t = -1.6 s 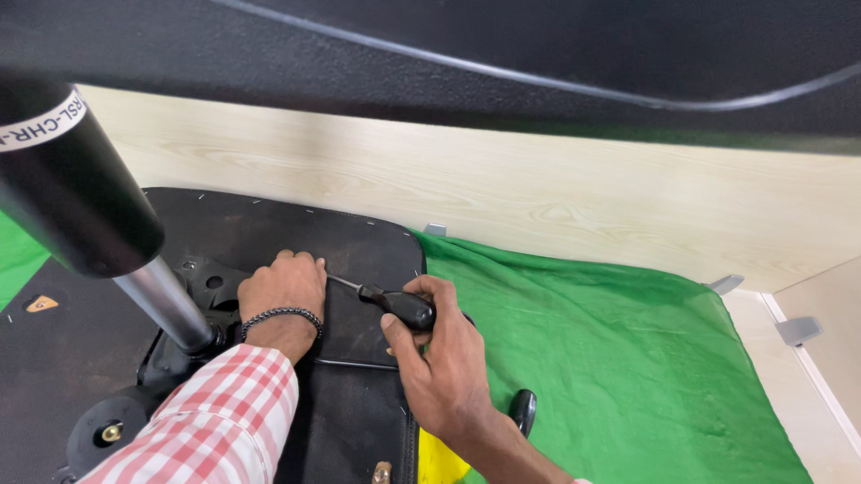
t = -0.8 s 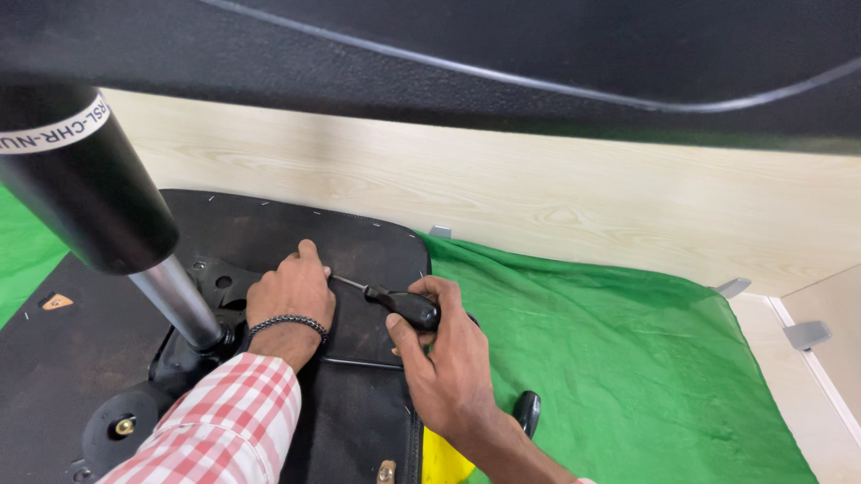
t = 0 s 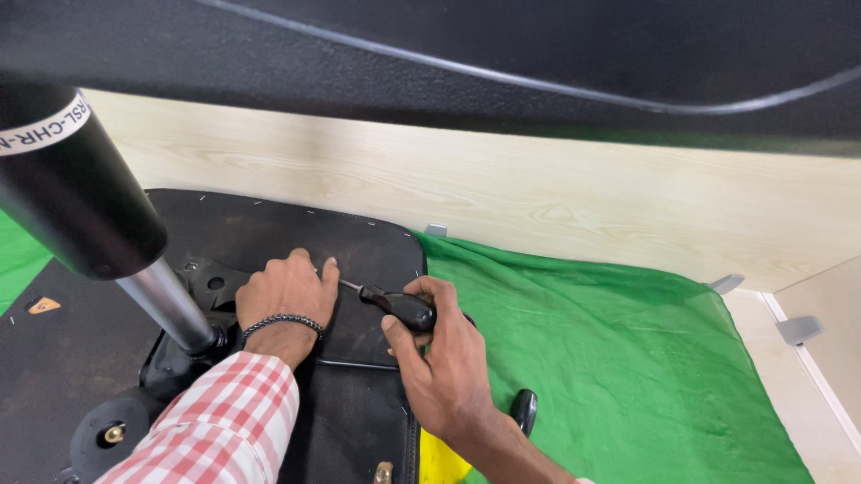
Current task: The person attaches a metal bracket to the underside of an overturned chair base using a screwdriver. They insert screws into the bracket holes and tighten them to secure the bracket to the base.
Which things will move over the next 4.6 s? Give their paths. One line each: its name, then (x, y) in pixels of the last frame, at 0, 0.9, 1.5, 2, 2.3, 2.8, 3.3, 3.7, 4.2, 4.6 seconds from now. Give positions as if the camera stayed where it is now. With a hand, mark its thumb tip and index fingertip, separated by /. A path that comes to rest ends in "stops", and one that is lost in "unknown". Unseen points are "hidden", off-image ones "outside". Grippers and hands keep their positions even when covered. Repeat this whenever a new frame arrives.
black-handled screwdriver: (391, 302) (393, 303) (393, 302) (392, 301) (390, 301) (388, 305) (407, 320) (448, 362) (460, 431) (454, 428)
brass-coloured screw: hidden hidden hidden hidden hidden (317, 285) (320, 317) (315, 381) (291, 482) outside
left hand: (329, 262)/(302, 279) (324, 261)/(304, 285) (315, 259)/(301, 281) (319, 275)/(306, 263) (321, 271)/(303, 277) (328, 285)/(309, 288) (325, 324)/(313, 327) (316, 393)/(310, 383) outside/(301, 469) outside/(278, 472)
right hand: (390, 320)/(410, 291) (392, 319)/(413, 292) (394, 318)/(414, 291) (393, 318)/(414, 293) (391, 318)/(412, 290) (387, 320)/(411, 293) (424, 332)/(440, 323) (484, 371)/(486, 365) (513, 434)/(499, 422) (511, 428)/(503, 421)

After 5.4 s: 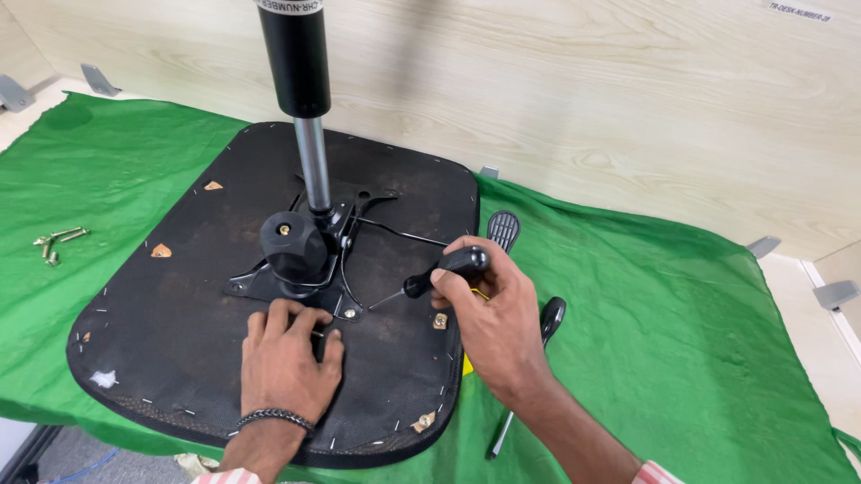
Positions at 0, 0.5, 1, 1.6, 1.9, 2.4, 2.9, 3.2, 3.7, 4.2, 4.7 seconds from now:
black-handled screwdriver: (430, 280) (394, 293) (382, 275) (390, 262) (399, 259) (388, 278) (404, 282) (409, 276) (399, 267) stops
left hand: (334, 338)/(326, 322) (346, 334)/(337, 314) (356, 318)/(344, 315) (358, 313)/(349, 311) stops
right hand: (440, 276)/(444, 257) (398, 298)/(408, 275) (389, 278)/(376, 260) (364, 262)/(381, 264) (370, 264)/(409, 246) (384, 298)/(378, 268) (394, 291)/(410, 268) (390, 284)/(414, 245) (387, 279)/(400, 245) (384, 272)/(409, 258) (375, 276)/(407, 241)

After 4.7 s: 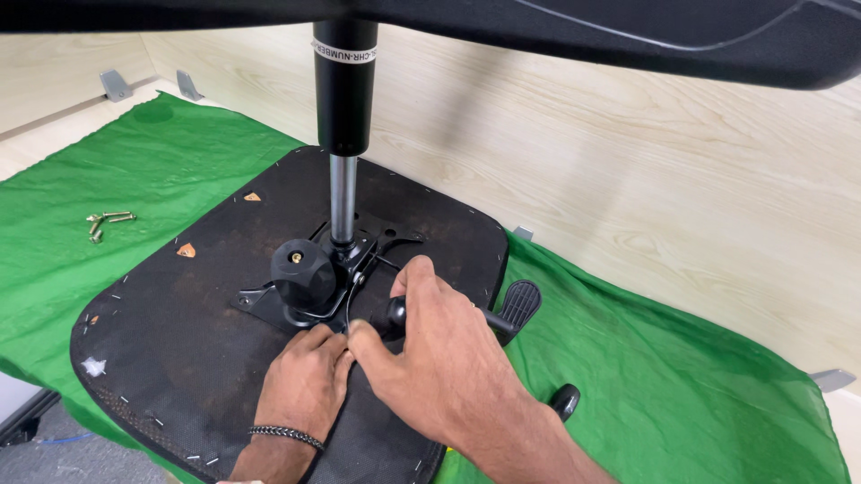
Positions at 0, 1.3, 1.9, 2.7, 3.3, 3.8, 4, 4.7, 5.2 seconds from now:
right hand: (361, 324)/(404, 292) (360, 329)/(387, 288) (363, 322)/(396, 282) (365, 309)/(409, 308) (361, 303)/(400, 273) (354, 315)/(403, 290) (372, 315)/(410, 288) (357, 316)/(396, 288) (371, 337)/(403, 292)

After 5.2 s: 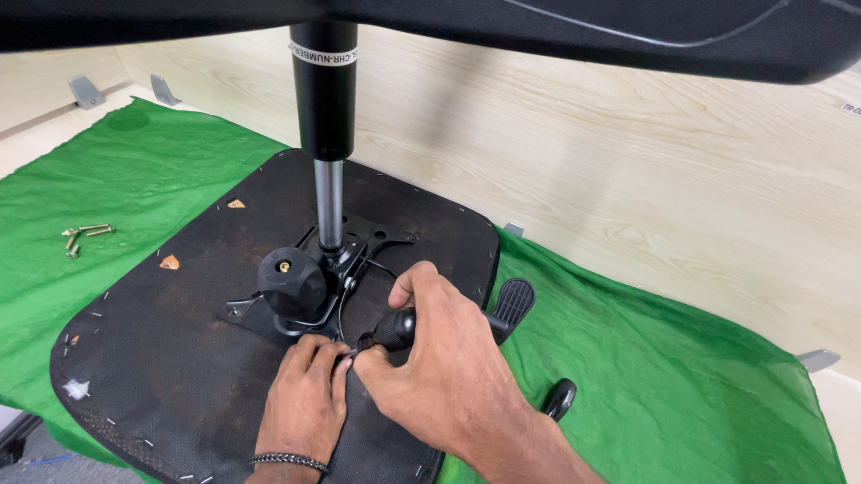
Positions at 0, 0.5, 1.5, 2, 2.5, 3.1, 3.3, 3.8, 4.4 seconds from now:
black-handled screwdriver: (385, 332) (387, 312) (393, 315) (386, 315) (390, 318) (396, 317) (401, 319) (392, 325) (386, 321)
right hand: (371, 349)/(401, 301) (381, 326)/(400, 291) (380, 326)/(412, 281) (386, 335)/(399, 292) (371, 322)/(399, 290) (384, 327)/(414, 291) (369, 310)/(415, 300) (363, 328)/(414, 292) (389, 345)/(394, 295)

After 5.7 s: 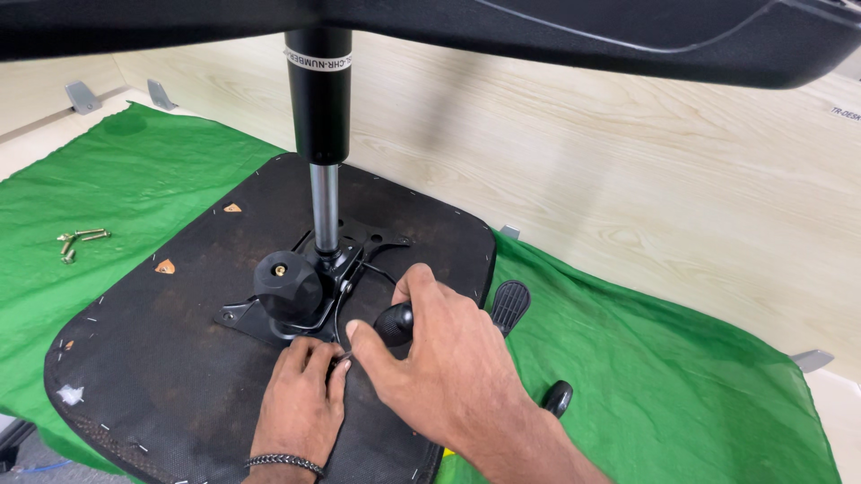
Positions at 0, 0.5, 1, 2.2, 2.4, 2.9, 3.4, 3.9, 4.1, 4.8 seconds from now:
black-handled screwdriver: (387, 328) (378, 320) (384, 309) (391, 322) (377, 334) (383, 324) (377, 319) (376, 319) (367, 315) (381, 313)
right hand: (358, 330)/(409, 307) (364, 335)/(391, 293) (370, 322)/(393, 297) (377, 327)/(415, 304) (369, 350)/(395, 302) (372, 340)/(408, 311) (363, 330)/(379, 286) (373, 339)/(396, 283) (357, 335)/(372, 283) (359, 326)/(389, 288)

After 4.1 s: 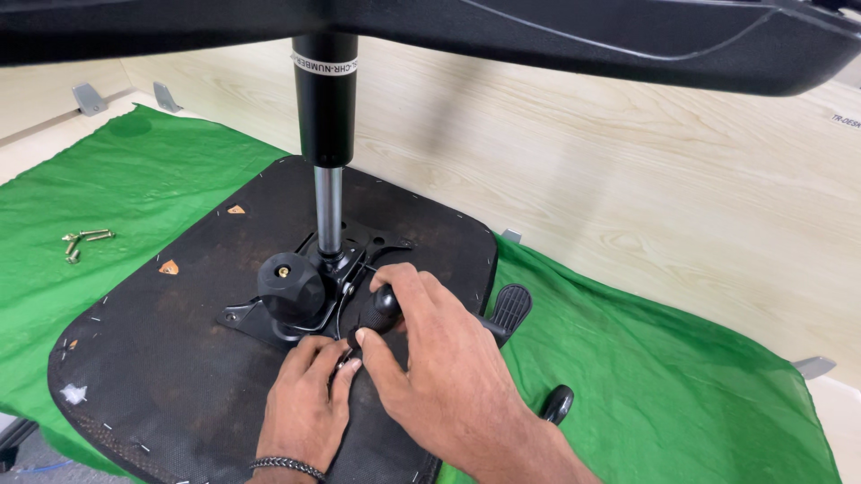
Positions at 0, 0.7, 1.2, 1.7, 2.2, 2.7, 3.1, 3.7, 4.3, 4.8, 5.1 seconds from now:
black-handled screwdriver: (374, 316) (388, 314) (387, 316) (388, 315) (395, 321) (392, 316) (406, 327) (398, 318) (412, 319) (405, 325) (399, 331)
left hand: (348, 363)/(342, 343) (358, 356)/(345, 355) (354, 354)/(347, 348) (361, 354)/(348, 350) (361, 354)/(353, 343) (367, 355)/(354, 342) (368, 355)/(356, 347) (364, 361)/(348, 355) (370, 362)/(348, 363) (358, 372)/(352, 344) (347, 374)/(340, 344)
right hand: (364, 336)/(380, 285) (366, 327)/(395, 290) (379, 334)/(376, 271) (383, 328)/(395, 286) (371, 331)/(390, 284) (397, 331)/(396, 285) (382, 334)/(402, 286) (388, 337)/(395, 291) (388, 311)/(434, 311) (396, 333)/(425, 302) (392, 344)/(412, 307)

